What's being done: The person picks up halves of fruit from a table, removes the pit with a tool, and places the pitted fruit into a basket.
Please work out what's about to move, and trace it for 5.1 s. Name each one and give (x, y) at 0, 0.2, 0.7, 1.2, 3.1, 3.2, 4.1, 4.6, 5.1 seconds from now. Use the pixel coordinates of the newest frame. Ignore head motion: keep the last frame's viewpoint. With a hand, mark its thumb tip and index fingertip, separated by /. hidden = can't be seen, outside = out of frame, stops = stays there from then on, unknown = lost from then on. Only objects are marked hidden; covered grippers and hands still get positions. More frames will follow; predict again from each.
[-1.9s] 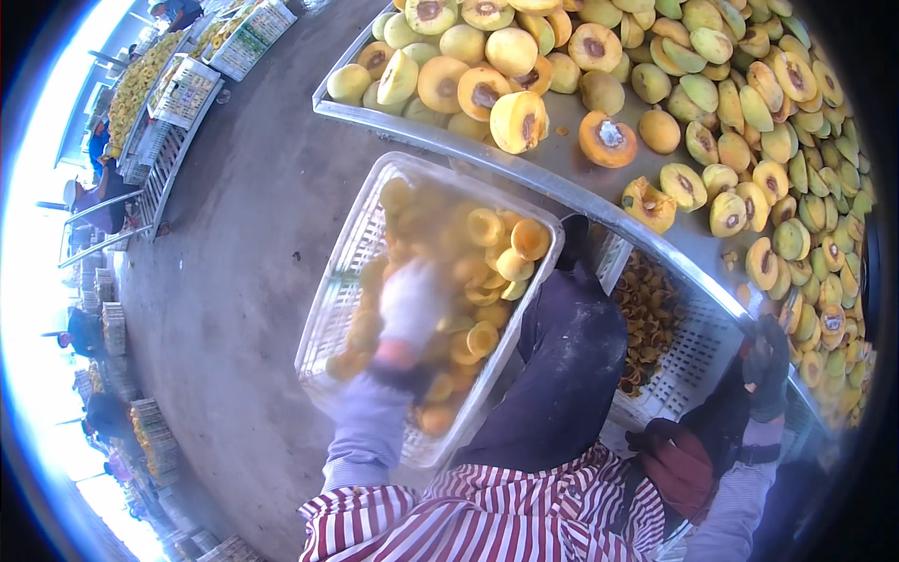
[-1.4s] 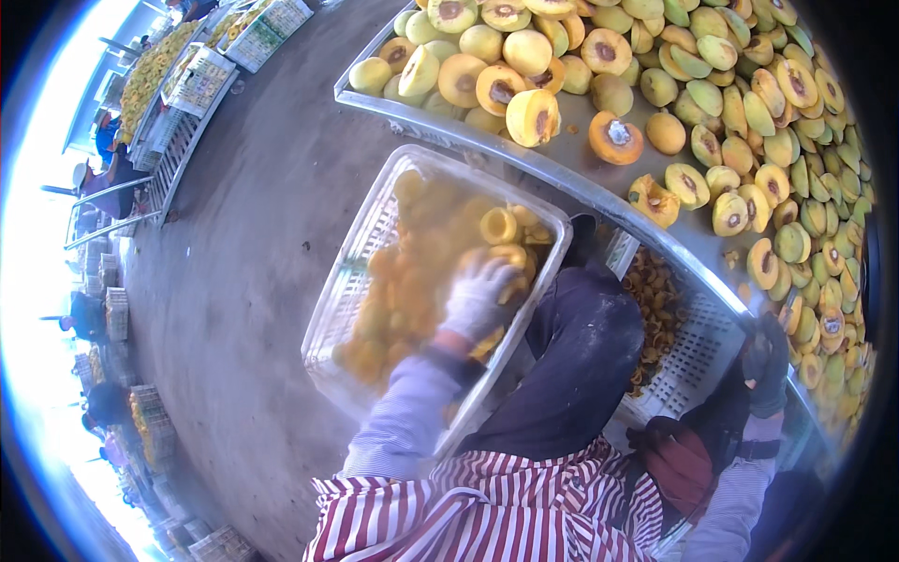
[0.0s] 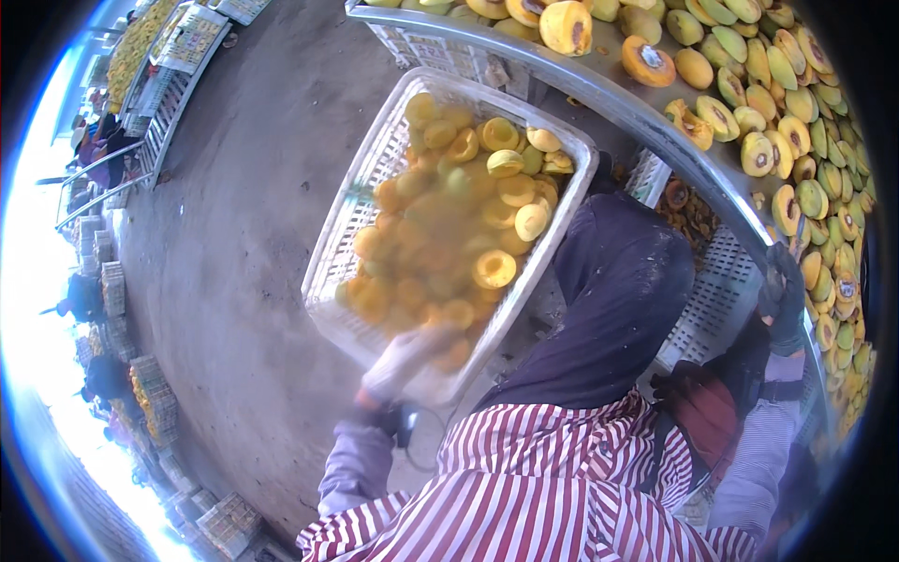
metal loop pitting tool: (774, 242) (780, 238) hidden hidden (746, 339) (748, 339) (738, 340) (752, 346) (745, 355)
left hand: (440, 338)/(453, 334) (419, 414)/(431, 424) (478, 398)/(474, 389) (489, 395)/(484, 387) (559, 160)/(547, 133) (558, 176)/(553, 156) (544, 189)/(552, 161) (573, 181)/(569, 153) (709, 127)/(701, 84)
right hand: (782, 275)/(776, 250) (786, 261)/(774, 245) (785, 254)/(774, 252) (774, 284)/(764, 295) (731, 343)/(725, 354) (730, 343)/(723, 353) (719, 348)/(714, 354) (730, 354)/(725, 360) (726, 366)/(723, 361)

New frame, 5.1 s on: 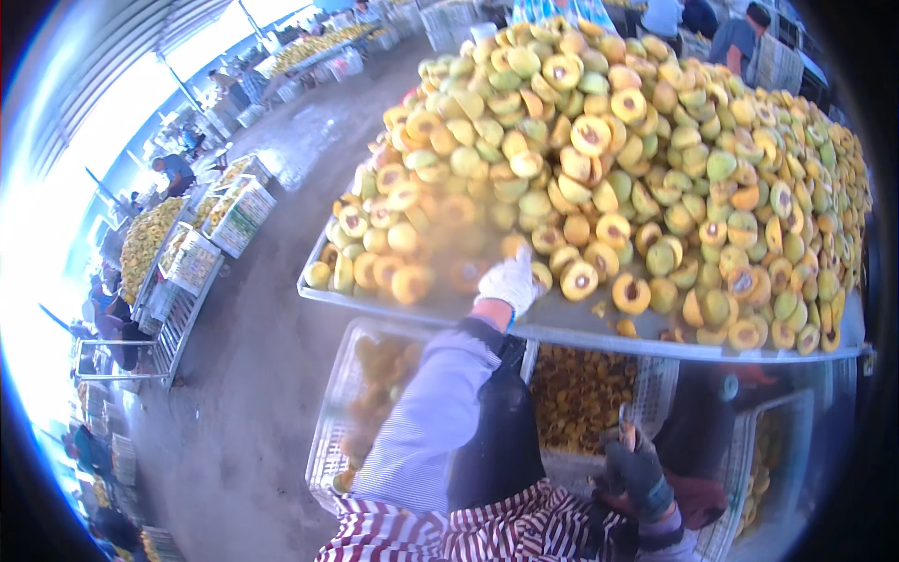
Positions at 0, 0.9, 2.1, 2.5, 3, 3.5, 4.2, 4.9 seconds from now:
metal loop pitting tool: (627, 427) (661, 400) (661, 395) (648, 406) (615, 420) (606, 428) (618, 451) (643, 437)
yellow-green peach half: (537, 277) (625, 400) (620, 411) (587, 372) (601, 401) (606, 412) (649, 414) (678, 409)
left hand: (538, 284)/(522, 256) (641, 411)/(630, 364) (634, 415)/(625, 374) (592, 376)/(595, 340) (575, 373)/(600, 347) (587, 396)/(597, 356) (645, 403)/(651, 380) (683, 399)/(691, 374)
right hand: (608, 444)/(606, 442) (633, 407)/(638, 396) (631, 424)/(639, 414) (625, 434)/(628, 427) (600, 457)/(608, 443) (592, 456)/(588, 444) (588, 490)/(576, 483) (644, 454)/(618, 492)

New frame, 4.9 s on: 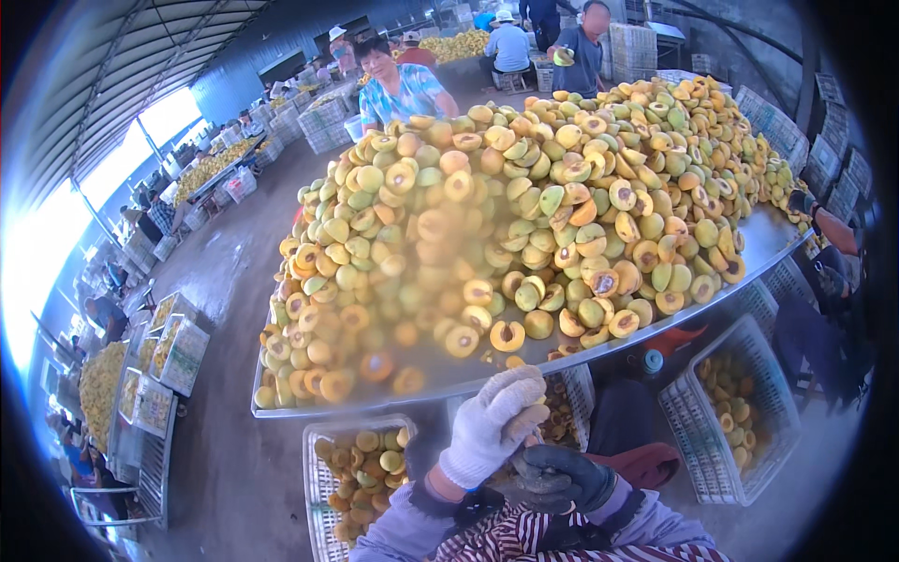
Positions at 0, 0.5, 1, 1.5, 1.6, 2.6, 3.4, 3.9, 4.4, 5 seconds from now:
yellow peach half: (461, 340) (461, 340) (461, 340) (461, 340) (461, 340) (452, 332) (471, 399) (473, 404) (497, 420) (505, 416)
left hand: (538, 402)/(536, 383) (545, 398)/(545, 389) (558, 404)/(559, 392) (546, 401)/(557, 392) (535, 387)/(554, 386) (474, 360)/(454, 340) (478, 407)/(460, 385) (488, 407)/(468, 376) (469, 412)/(491, 394) (494, 414)/(494, 390)
right hand: (538, 450)/(532, 484) (527, 450)/(559, 481) (546, 462)/(564, 480) (545, 462)/(543, 479) (545, 459)/(549, 481) (518, 459)/(518, 465) (515, 460)/(510, 452) (517, 457)/(522, 447) (512, 461)/(514, 444) (512, 463)/(507, 459)

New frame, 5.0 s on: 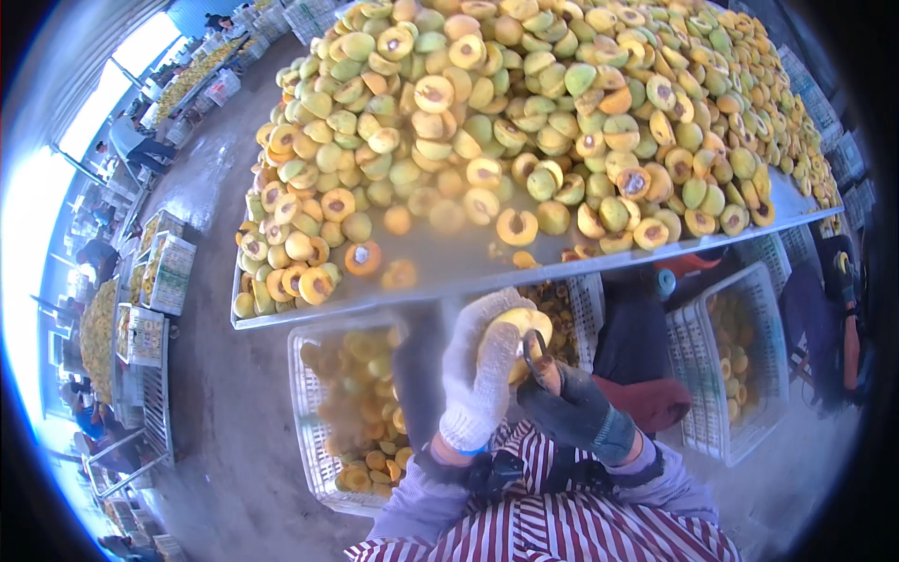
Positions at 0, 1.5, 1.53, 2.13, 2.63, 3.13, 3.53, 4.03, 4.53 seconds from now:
metal loop pitting tool: (539, 358) (534, 365) (532, 366) (528, 359) (552, 366) (557, 360) (562, 360) (553, 361) (544, 362)
yellow peach half: (520, 339) (521, 344) (519, 344) (512, 342) (538, 354) (558, 328) (543, 329) (543, 327) (520, 348)
left hand: (506, 334)/(505, 298) (492, 345)/(493, 297) (494, 343)/(493, 296) (470, 336)/(492, 294) (541, 365)/(535, 313) (557, 311)/(557, 287) (563, 327)/(564, 296) (566, 315)/(562, 291) (514, 310)/(533, 295)
right hand: (519, 392)/(513, 386) (514, 402)/(504, 396) (515, 401)/(503, 397) (518, 394)/(511, 382) (519, 405)/(519, 403) (536, 390)/(556, 416) (546, 389)/(568, 409) (556, 384)/(586, 419) (530, 389)/(532, 388)

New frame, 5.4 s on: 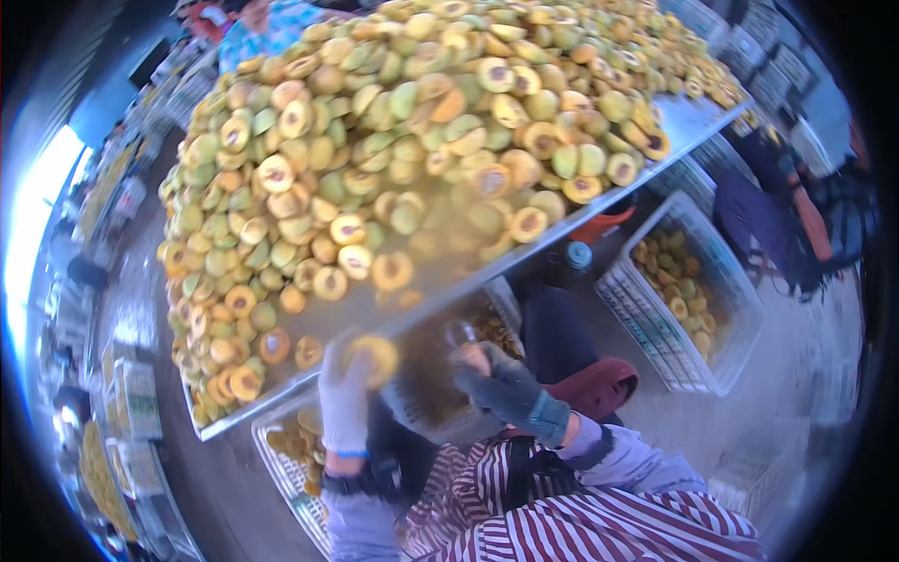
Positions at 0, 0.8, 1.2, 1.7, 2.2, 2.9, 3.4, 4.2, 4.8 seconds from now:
metal loop pitting tool: (466, 347) (487, 339) (494, 341) (479, 350) (495, 353) (481, 356) (458, 391) (440, 416) (468, 429)
yellow peach half: hidden hidden hidden hidden (407, 254) (431, 378) (381, 409) (408, 419) (431, 407)
left hand: (363, 353)/(358, 333) (459, 210)/(445, 184) (415, 308)/(419, 294) (402, 219)/(405, 202) (414, 270)/(399, 252) (434, 403)/(411, 354) (375, 410)/(370, 382) (369, 425)/(391, 378) (437, 397)/(426, 366)
right hand: (453, 378)/(451, 366) (475, 361)/(470, 364) (486, 360)/(475, 362) (466, 373)/(464, 379) (479, 371)/(473, 378) (464, 382)/(452, 367) (464, 415)/(454, 410) (456, 440)/(456, 427) (447, 454)/(459, 466)

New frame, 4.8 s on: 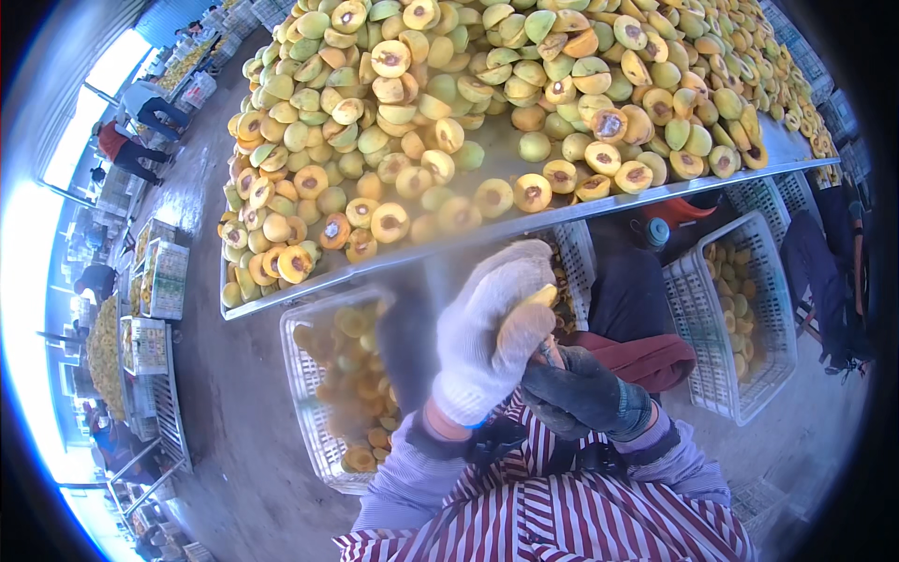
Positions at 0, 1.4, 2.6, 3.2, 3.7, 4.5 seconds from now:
metal loop pitting tool: (549, 351) (532, 326) (526, 307) (535, 321) (573, 291) (541, 331)
yellow peach half: (458, 216) (458, 216) (516, 279) (528, 287) (516, 317) (533, 295)
left hand: (544, 298)/(537, 264) (383, 288)/(371, 272) (491, 256)/(500, 239) (500, 271)/(509, 249) (524, 316)/(520, 275) (511, 298)/(510, 254)
right hand: (521, 373)/(526, 391) (544, 357)/(553, 381) (524, 337)/(519, 317) (524, 348)/(519, 338) (552, 321)/(552, 325) (524, 362)/(520, 362)

